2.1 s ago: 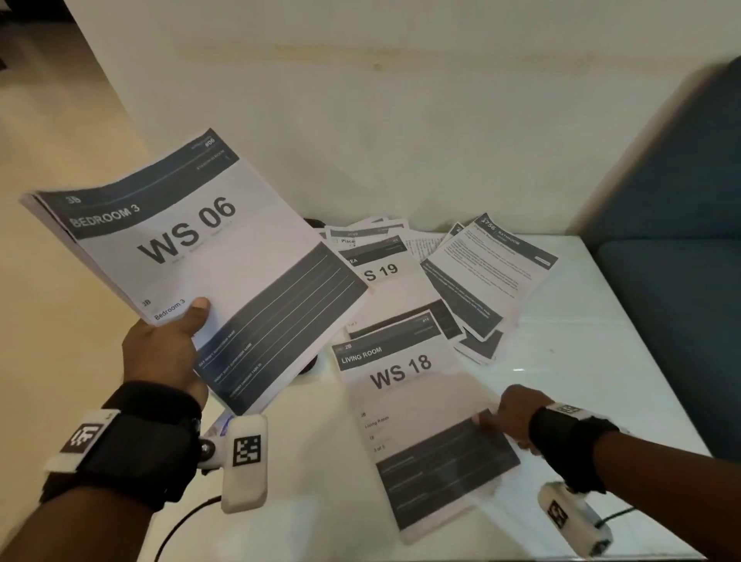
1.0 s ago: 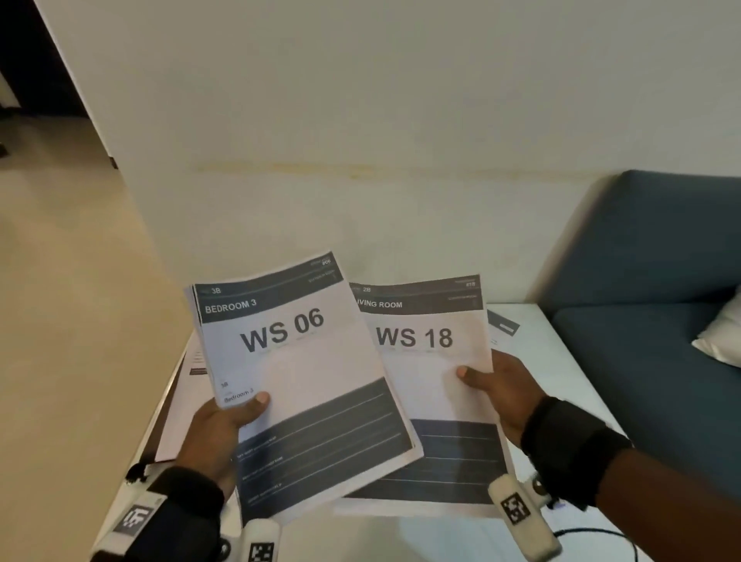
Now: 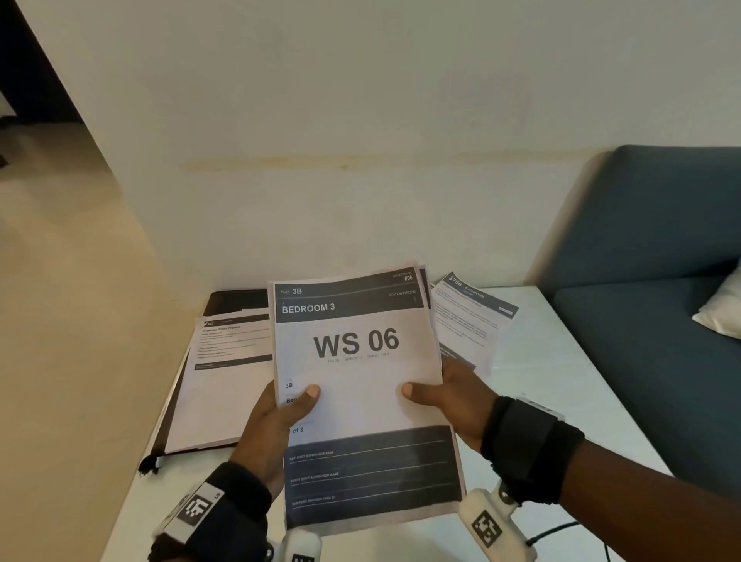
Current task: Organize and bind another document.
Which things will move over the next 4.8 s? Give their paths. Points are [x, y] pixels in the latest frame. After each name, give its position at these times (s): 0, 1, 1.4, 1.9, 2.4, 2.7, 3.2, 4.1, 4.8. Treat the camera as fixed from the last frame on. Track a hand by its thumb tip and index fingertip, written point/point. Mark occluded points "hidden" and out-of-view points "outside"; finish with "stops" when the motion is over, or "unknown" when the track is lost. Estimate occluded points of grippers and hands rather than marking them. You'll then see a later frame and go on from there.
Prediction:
stack of papers with WS 06 cover: [362, 396] [214, 348] [205, 343] [223, 343] [264, 340] [361, 346] [452, 385] [430, 428] [432, 436]
WS 19 Dining Area sheet: hidden [373, 361] [376, 364] [425, 420] [442, 407] [479, 349] [550, 355] hidden hidden
left hand: [314, 387]/[312, 374] [200, 369]/[192, 366] [194, 364]/[179, 366] [211, 361]/[197, 361] [245, 357]/[235, 348] [316, 361]/[316, 343] [391, 369]/[394, 357] [400, 424]/[388, 399] [398, 419]/[386, 395]
right hand: [402, 379]/[398, 363] [400, 376]/[431, 349] [420, 370]/[431, 359] [464, 424]/[479, 432] [468, 391]/[478, 383] [493, 342]/[484, 344] [532, 359]/[512, 363] [458, 451]/[463, 431] [466, 427]/[469, 414]

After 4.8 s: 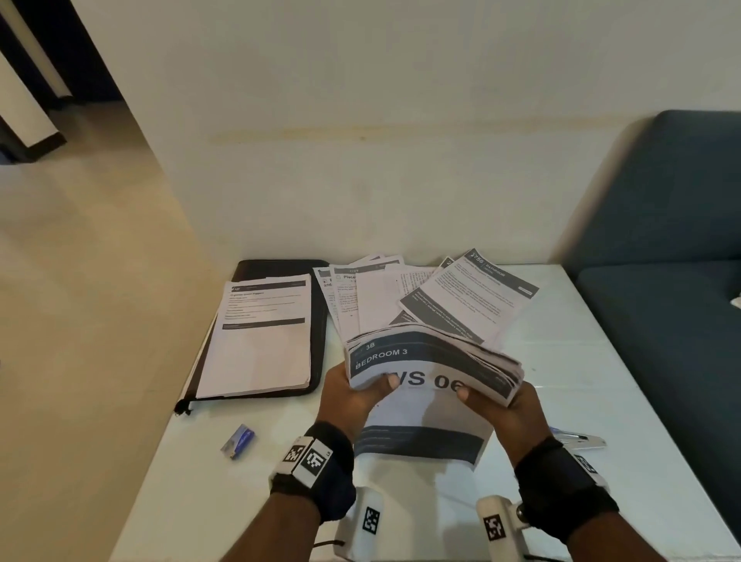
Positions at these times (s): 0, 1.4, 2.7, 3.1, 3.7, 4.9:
stack of papers with WS 06 cover: [426, 394] [434, 387] [414, 378] [422, 388] [419, 383] [409, 393]
left hand: [396, 376]/[386, 355] [391, 383]/[390, 378] [354, 375]/[357, 365] [370, 398]/[367, 379] [365, 386]/[362, 375] [350, 355]/[349, 343]
right hand: [459, 388]/[464, 377] [459, 406]/[466, 398] [482, 375]/[478, 366] [467, 399]/[470, 390] [468, 398]/[476, 386] [455, 348]/[446, 350]

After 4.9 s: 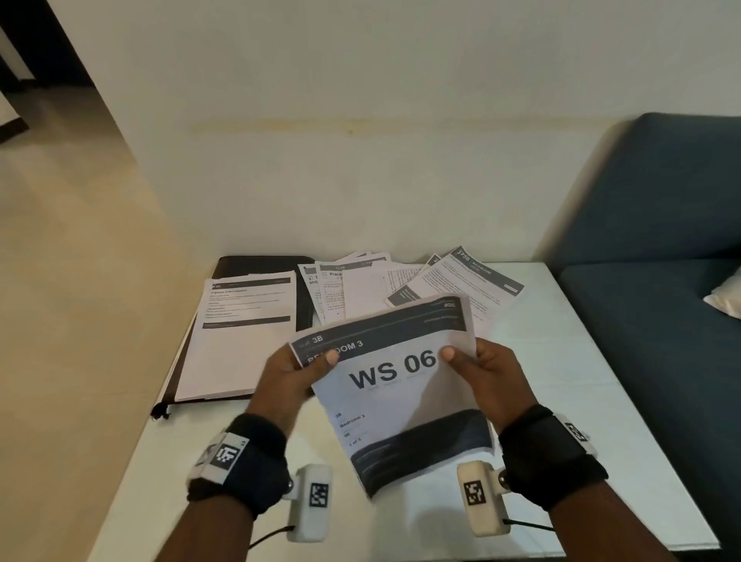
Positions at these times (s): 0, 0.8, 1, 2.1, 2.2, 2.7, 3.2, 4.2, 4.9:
stack of papers with WS 06 cover: [399, 394] [411, 368] [411, 378] [391, 431] [391, 454] [397, 480] [394, 452] [376, 477] [375, 479]
small silver and blue stapler: [561, 436] [561, 436] [561, 436] [561, 436] [561, 436] [561, 436] [561, 436] [543, 436] [460, 425]
left hand: [339, 356]/[338, 343] [369, 368]/[369, 359] [372, 383]/[368, 377] [358, 384]/[356, 390] [365, 403]/[358, 403] [380, 432]/[363, 427] [446, 374]/[443, 384] [414, 401]/[410, 409] [414, 403]/[408, 411]
right hand: [446, 347]/[437, 349] [450, 373]/[447, 366] [443, 393]/[441, 388] [501, 364]/[516, 325] [466, 389]/[469, 349] [462, 389]/[454, 402] [460, 390]/[453, 405] [535, 446]/[542, 430] [461, 436]/[450, 421]

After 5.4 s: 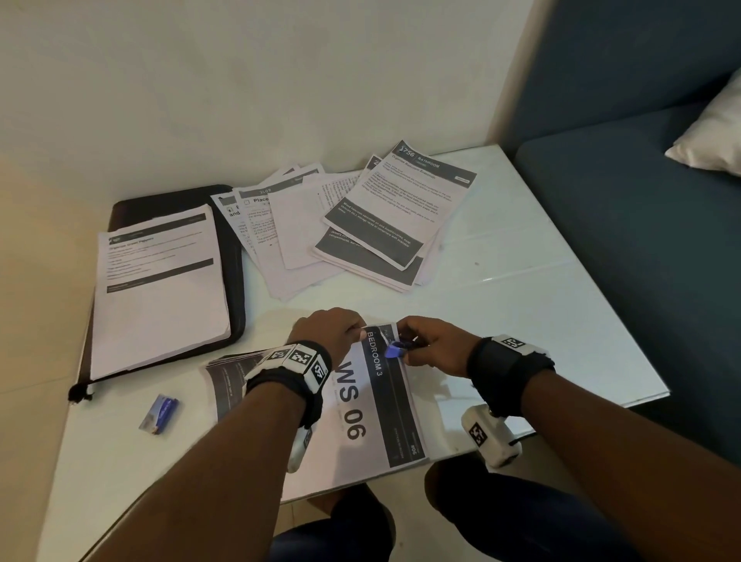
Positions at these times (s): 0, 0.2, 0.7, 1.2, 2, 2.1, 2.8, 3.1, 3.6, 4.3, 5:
stack of papers with WS 06 cover: [329, 411] [329, 411] [331, 412] [330, 418] [335, 416] [335, 417] [334, 419] [329, 415] [322, 406] [317, 392] [317, 392]
small silver and blue stapler: [404, 346] [411, 347] [405, 346] [396, 337] [395, 336] [395, 336] [393, 339] [408, 338] [419, 329] [391, 321] [317, 312]
left hand: [360, 325]/[356, 335] [360, 325]/[355, 335] [367, 328]/[361, 337] [370, 330]/[367, 336] [368, 334]/[369, 339] [372, 335]/[371, 340] [370, 333]/[367, 338] [363, 331]/[359, 336] [345, 322]/[342, 331] [343, 290]/[337, 273] [340, 316]/[329, 307]
right hand: [401, 356]/[395, 341] [400, 364]/[402, 345] [388, 362]/[396, 351] [384, 354]/[386, 336] [382, 352]/[386, 337] [384, 349]/[389, 338] [381, 356]/[382, 333] [396, 354]/[395, 335] [403, 348]/[406, 325] [396, 293]/[378, 299] [345, 315]/[332, 288]

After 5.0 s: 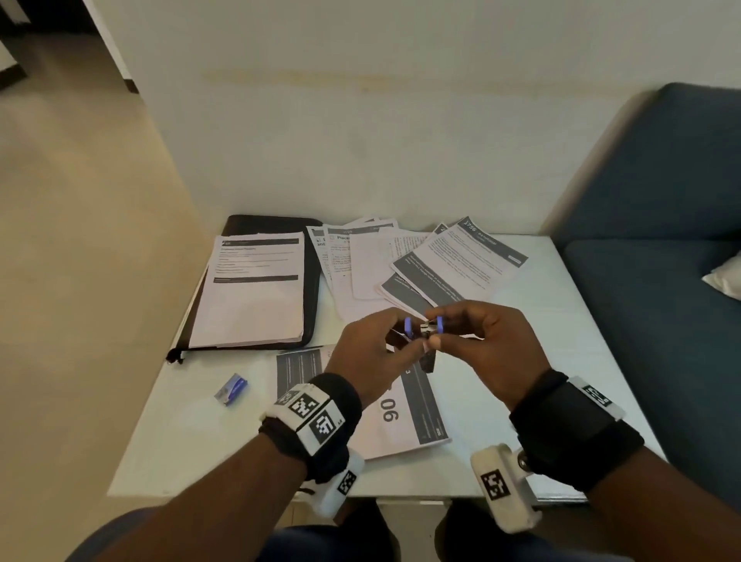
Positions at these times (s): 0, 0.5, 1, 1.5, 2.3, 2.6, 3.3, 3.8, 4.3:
small silver and blue stapler: [424, 329] [413, 323] [418, 310] [408, 297] [404, 317] [403, 314] [429, 355] [425, 361] [431, 351]
left hand: [425, 339]/[416, 331] [425, 338]/[409, 328] [420, 316]/[410, 314] [385, 274]/[402, 265] [384, 265]/[405, 258] [378, 259]/[400, 255] [427, 291]/[449, 305] [418, 293]/[441, 309] [419, 286]/[442, 289]
right hand: [431, 339]/[427, 317] [424, 333]/[421, 311] [430, 317]/[425, 299] [443, 317]/[453, 297] [415, 372]/[436, 367] [409, 378]/[420, 352] [433, 301]/[435, 295] [425, 324]/[433, 322] [434, 313]/[434, 300]

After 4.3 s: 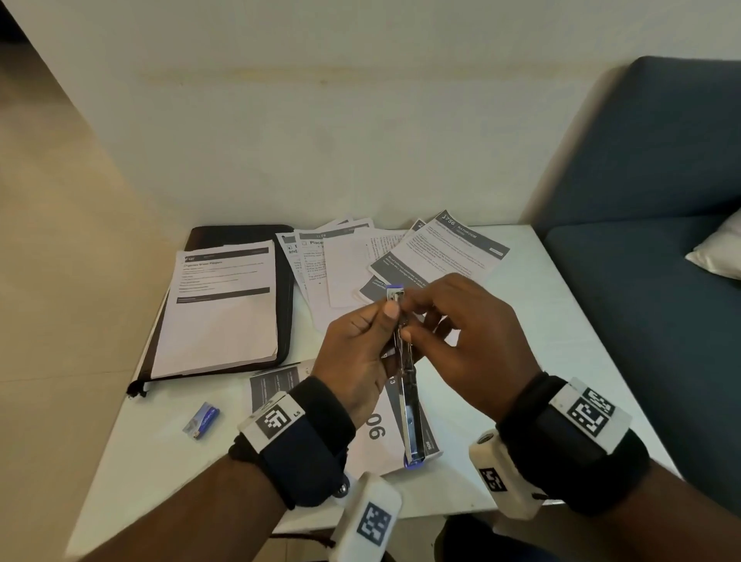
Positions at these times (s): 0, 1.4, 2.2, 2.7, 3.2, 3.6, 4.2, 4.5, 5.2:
small silver and blue stapler: [406, 373] [381, 379] [374, 407] [358, 392] [386, 430] stops
small blue staple box: [201, 419] [201, 419] [201, 419] [205, 416] [291, 366] [381, 384] [396, 375] [389, 369] [375, 376]
left hand: [389, 299]/[415, 300] [365, 330]/[381, 327] [284, 372]/[290, 373] [216, 423]/[194, 411] [305, 377]/[306, 344] [353, 366]/[363, 330] [377, 366]/[385, 354] [364, 355]/[369, 350] [379, 364]/[395, 353]
right hand: [407, 328]/[405, 314] [375, 397]/[394, 379] [376, 436]/[387, 421] [362, 396]/[380, 405] [352, 361]/[350, 349] [394, 379]/[390, 364] [414, 366]/[414, 343] [404, 384]/[401, 343] [413, 383]/[402, 350]

